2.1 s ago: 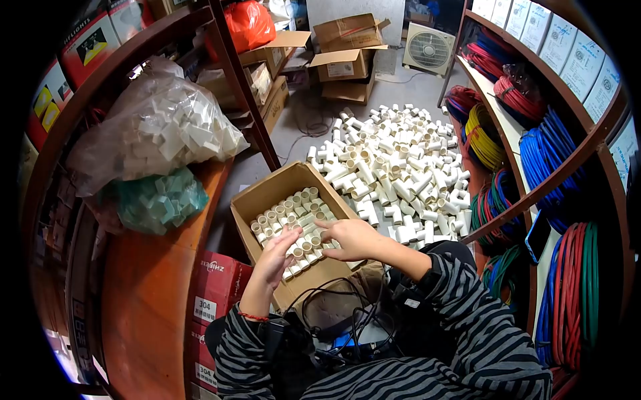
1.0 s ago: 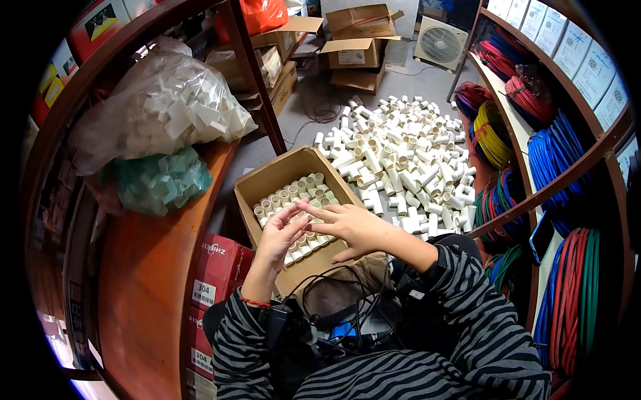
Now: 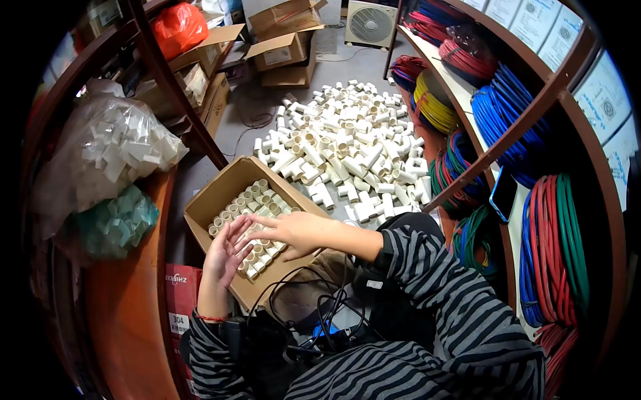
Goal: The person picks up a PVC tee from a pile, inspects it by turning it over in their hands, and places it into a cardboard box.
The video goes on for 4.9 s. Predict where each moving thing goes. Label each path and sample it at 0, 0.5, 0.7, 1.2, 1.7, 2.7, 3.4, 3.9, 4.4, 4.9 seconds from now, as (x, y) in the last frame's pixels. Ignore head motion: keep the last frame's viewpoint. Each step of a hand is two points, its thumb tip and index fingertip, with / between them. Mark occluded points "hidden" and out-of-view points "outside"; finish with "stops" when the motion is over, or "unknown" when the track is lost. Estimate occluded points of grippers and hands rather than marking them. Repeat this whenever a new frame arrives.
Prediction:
white PVC tee fitting: (320, 194) (320, 194) (320, 194) (320, 194) (325, 195) (256, 109) (227, 190) (230, 192) (231, 200) (224, 198)
left hand: (225, 223)/(243, 218) (249, 193)/(261, 191) (283, 166)/(292, 169) (305, 161)/(310, 166) (287, 162)/(292, 166) (207, 133)/(217, 126) (163, 225)/(173, 211) (208, 213)/(212, 206) (217, 216)/(218, 211) (210, 217)/(209, 202)
right hand: (290, 258)/(254, 235) (333, 180)/(338, 175) (343, 193)/(347, 186) (343, 196)/(340, 188) (336, 202)/(323, 179) (264, 124)/(263, 115) (255, 172)/(215, 214) (234, 195)/(230, 205) (231, 211)/(235, 209) (233, 205)/(240, 196)

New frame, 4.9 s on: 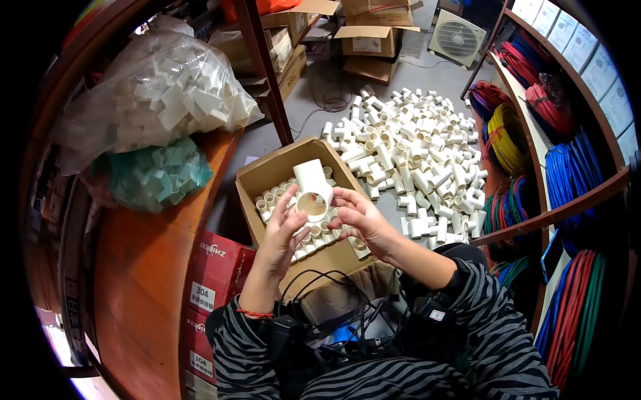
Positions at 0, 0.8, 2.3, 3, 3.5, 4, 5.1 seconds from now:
white PVC tee fitting: (312, 189) (304, 221) (334, 183) (330, 191) (325, 194) (324, 194) (320, 195)
left hand: (304, 213)/(292, 188) (244, 228)/(313, 202) (279, 202)/(312, 201) (277, 201)/(328, 219) (277, 201)/(322, 214) (277, 201)/(319, 211) (274, 208)/(310, 211)
right hand: (337, 208)/(332, 193) (374, 241)/(333, 174) (378, 173)/(346, 181) (374, 177)/(343, 187) (366, 179)/(339, 199) stops

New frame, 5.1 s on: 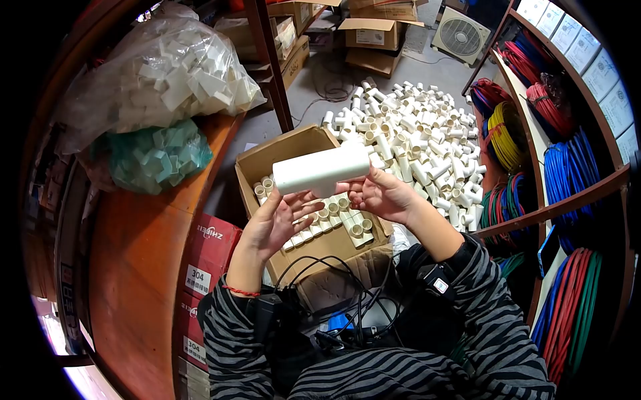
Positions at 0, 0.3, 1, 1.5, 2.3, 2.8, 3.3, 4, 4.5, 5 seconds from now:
white PVC tee fitting: (322, 171) (321, 172) (320, 172) (321, 173) (320, 173) (319, 174) (323, 172) (333, 154) stops
left hand: (275, 183)/(310, 190) (274, 182)/(310, 189) (275, 185)/(304, 184) (276, 184)/(305, 184) (276, 183)/(304, 182) (276, 183)/(305, 183) (279, 184)/(310, 186) (331, 210)/(336, 214) (336, 213)/(338, 214) (334, 216)/(336, 218)

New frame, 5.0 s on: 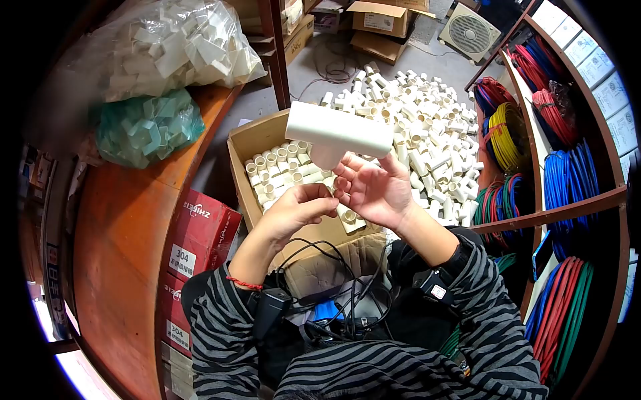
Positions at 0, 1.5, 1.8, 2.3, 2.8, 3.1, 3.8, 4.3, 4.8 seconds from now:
white PVC tee fitting: (337, 133) (334, 151) (336, 152) (337, 153) (339, 192) (340, 211) (344, 231) (343, 230) (341, 220)
left hand: (336, 199)/(336, 201) (282, 157)/(327, 172) (284, 161)/(329, 174) (284, 165)/(311, 166) (287, 196)/(316, 156) (289, 212)/(324, 164) (292, 237)/(325, 185) (295, 234)/(323, 187) (300, 223)/(322, 174)
right hand: (385, 142)/(337, 156) (382, 144)/(342, 156) (380, 146)/(345, 156) (382, 145)/(344, 155) (392, 187)/(346, 154) (392, 212)/(347, 164) (398, 231)/(348, 183) (397, 226)/(347, 180) (394, 218)/(344, 174)

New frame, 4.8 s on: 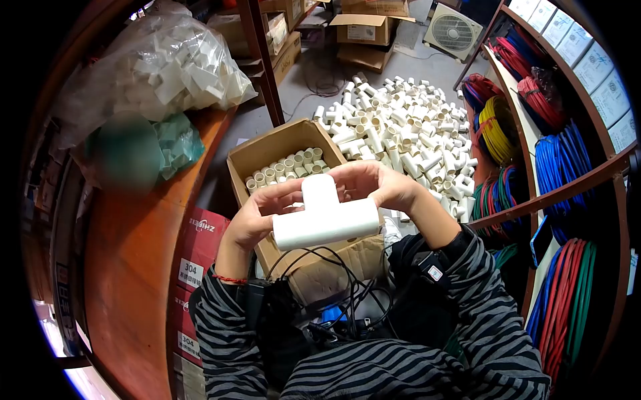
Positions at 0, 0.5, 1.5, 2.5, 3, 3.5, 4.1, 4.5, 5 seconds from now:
white PVC tee fitting: (324, 218) (321, 215) (310, 211) (308, 189) (309, 185) (306, 179) (303, 171) stops
left hand: (289, 222)/(307, 180) (288, 217)/(305, 179) (285, 212)/(295, 177) (282, 198)/(294, 171) (281, 199)/(291, 175) (263, 185)/(293, 178) (255, 180)/(292, 192) (263, 180)/(301, 193) (266, 179)/(303, 196)
right hand: (370, 211)/(324, 178) (363, 209)/(322, 175) (354, 202)/(319, 174) (353, 169)/(320, 168) (357, 166)/(325, 170) (351, 168)/(320, 178) (347, 163)/(316, 184) (353, 152)/(320, 188) (350, 151)/(321, 193)

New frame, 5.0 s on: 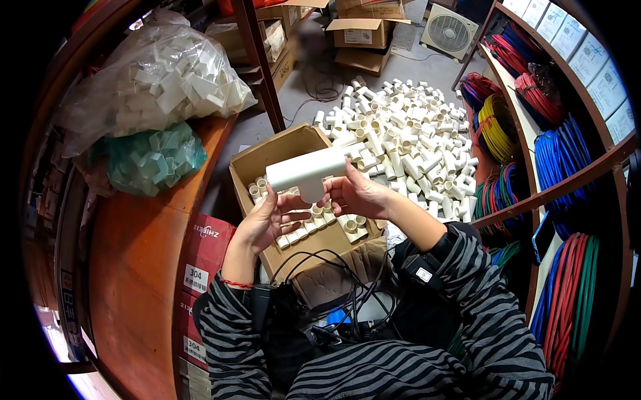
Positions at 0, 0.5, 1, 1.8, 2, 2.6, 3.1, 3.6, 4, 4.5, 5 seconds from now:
left hand: (267, 184)/(303, 200) (271, 187)/(304, 203) (271, 185)/(307, 209) (271, 183)/(309, 209) (272, 186)/(307, 205) (260, 190)/(305, 199) (250, 195)/(304, 199) (252, 187)/(303, 203) (260, 178)/(300, 201) (266, 179)/(277, 187) (271, 180)/(275, 182)
right hand: (347, 154)/(321, 196) (347, 154)/(324, 202) (342, 157)/(324, 209) (343, 155)/(331, 203) (346, 151)/(332, 191) (339, 178)/(342, 142) (330, 196)/(336, 151) (328, 195)/(336, 153) (330, 189)/(337, 151) (328, 194)/(336, 163) (327, 191)/(337, 165)

